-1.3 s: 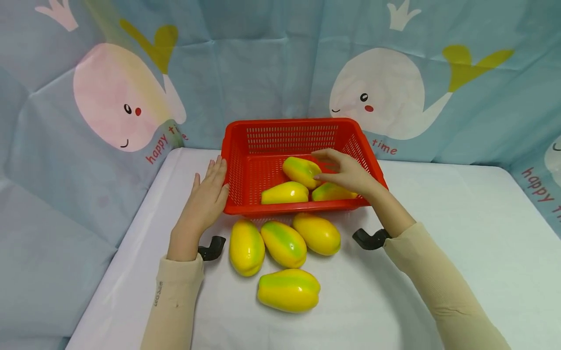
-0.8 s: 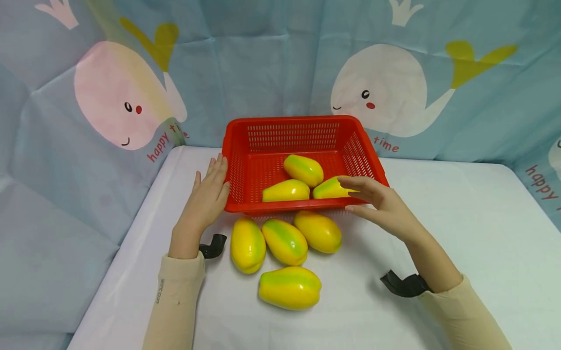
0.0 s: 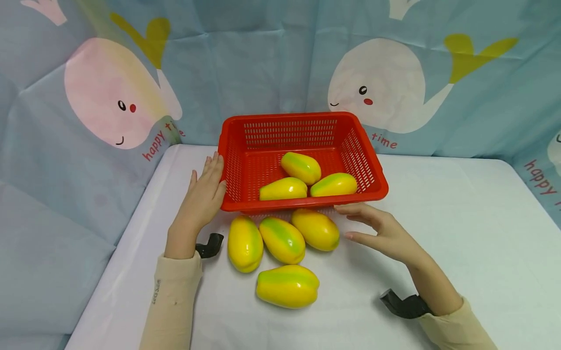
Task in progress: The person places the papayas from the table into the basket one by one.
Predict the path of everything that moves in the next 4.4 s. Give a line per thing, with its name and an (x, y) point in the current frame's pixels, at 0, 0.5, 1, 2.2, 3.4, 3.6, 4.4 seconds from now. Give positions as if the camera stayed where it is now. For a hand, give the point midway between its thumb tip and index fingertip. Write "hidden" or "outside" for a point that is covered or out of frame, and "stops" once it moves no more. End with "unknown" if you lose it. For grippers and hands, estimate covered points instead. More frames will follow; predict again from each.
right hand: (337, 224) (326, 229) (316, 229) (311, 231) (319, 232) stops

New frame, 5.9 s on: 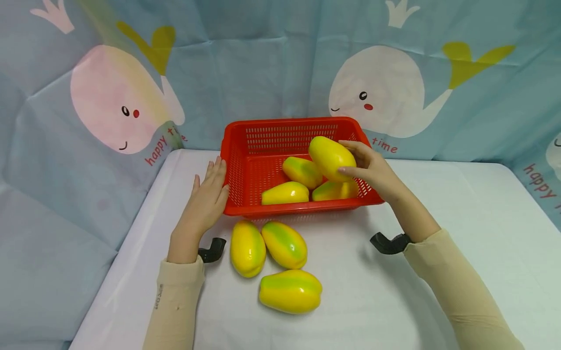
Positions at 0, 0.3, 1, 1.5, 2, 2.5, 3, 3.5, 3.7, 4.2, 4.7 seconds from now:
right hand: (334, 155) (335, 148) (330, 150) (327, 155) (327, 155) (327, 155) (327, 156) (328, 154) (329, 152) (328, 170) (324, 215)

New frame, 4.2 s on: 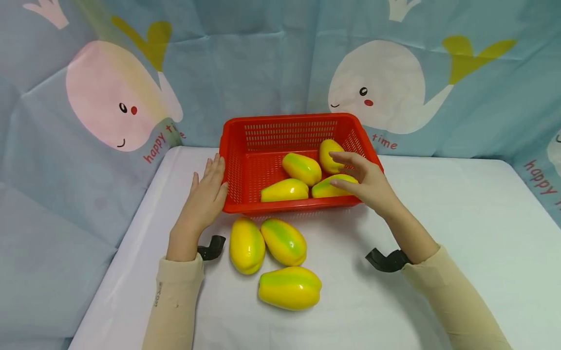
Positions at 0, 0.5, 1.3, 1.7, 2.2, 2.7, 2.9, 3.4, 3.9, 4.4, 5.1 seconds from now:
right hand: (327, 167) (324, 213) (306, 267) (301, 277) (296, 284) (293, 284) (292, 286) stops

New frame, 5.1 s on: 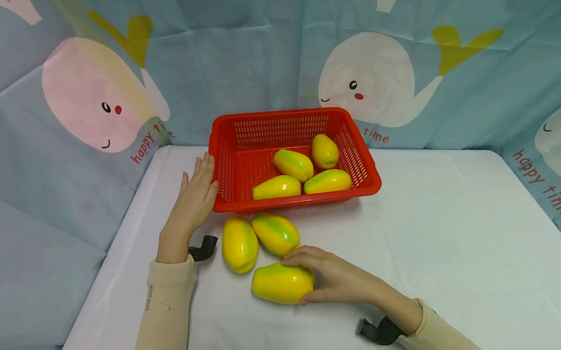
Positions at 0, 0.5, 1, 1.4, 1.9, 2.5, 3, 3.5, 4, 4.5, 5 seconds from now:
yellow-green papaya: (283, 283) (284, 282) (284, 281) (284, 281) (286, 276) (287, 268) (287, 255) (282, 224) (274, 200) (268, 180) (267, 161)
right hand: (284, 288) (284, 286) (285, 286) (286, 285) (288, 280) (291, 272) (291, 258) (291, 227) (282, 202) (275, 180) (271, 158)

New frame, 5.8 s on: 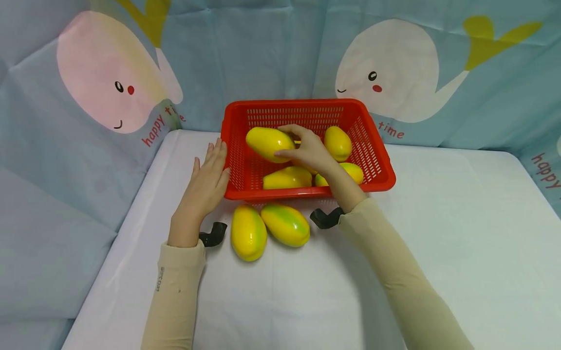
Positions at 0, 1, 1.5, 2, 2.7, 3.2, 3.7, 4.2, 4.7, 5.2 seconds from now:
right hand: (270, 139) (272, 146) (273, 146) (274, 143) (295, 175) (307, 210) (299, 223) (295, 224) (290, 226) (282, 225)

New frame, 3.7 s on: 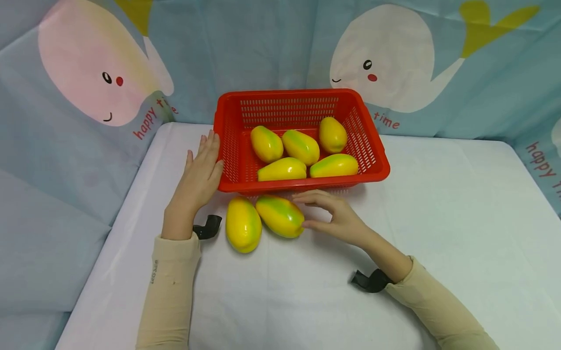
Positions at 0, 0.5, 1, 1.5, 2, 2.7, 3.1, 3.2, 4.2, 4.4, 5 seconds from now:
right hand: (293, 215) (289, 217) (284, 218) (277, 218) stops

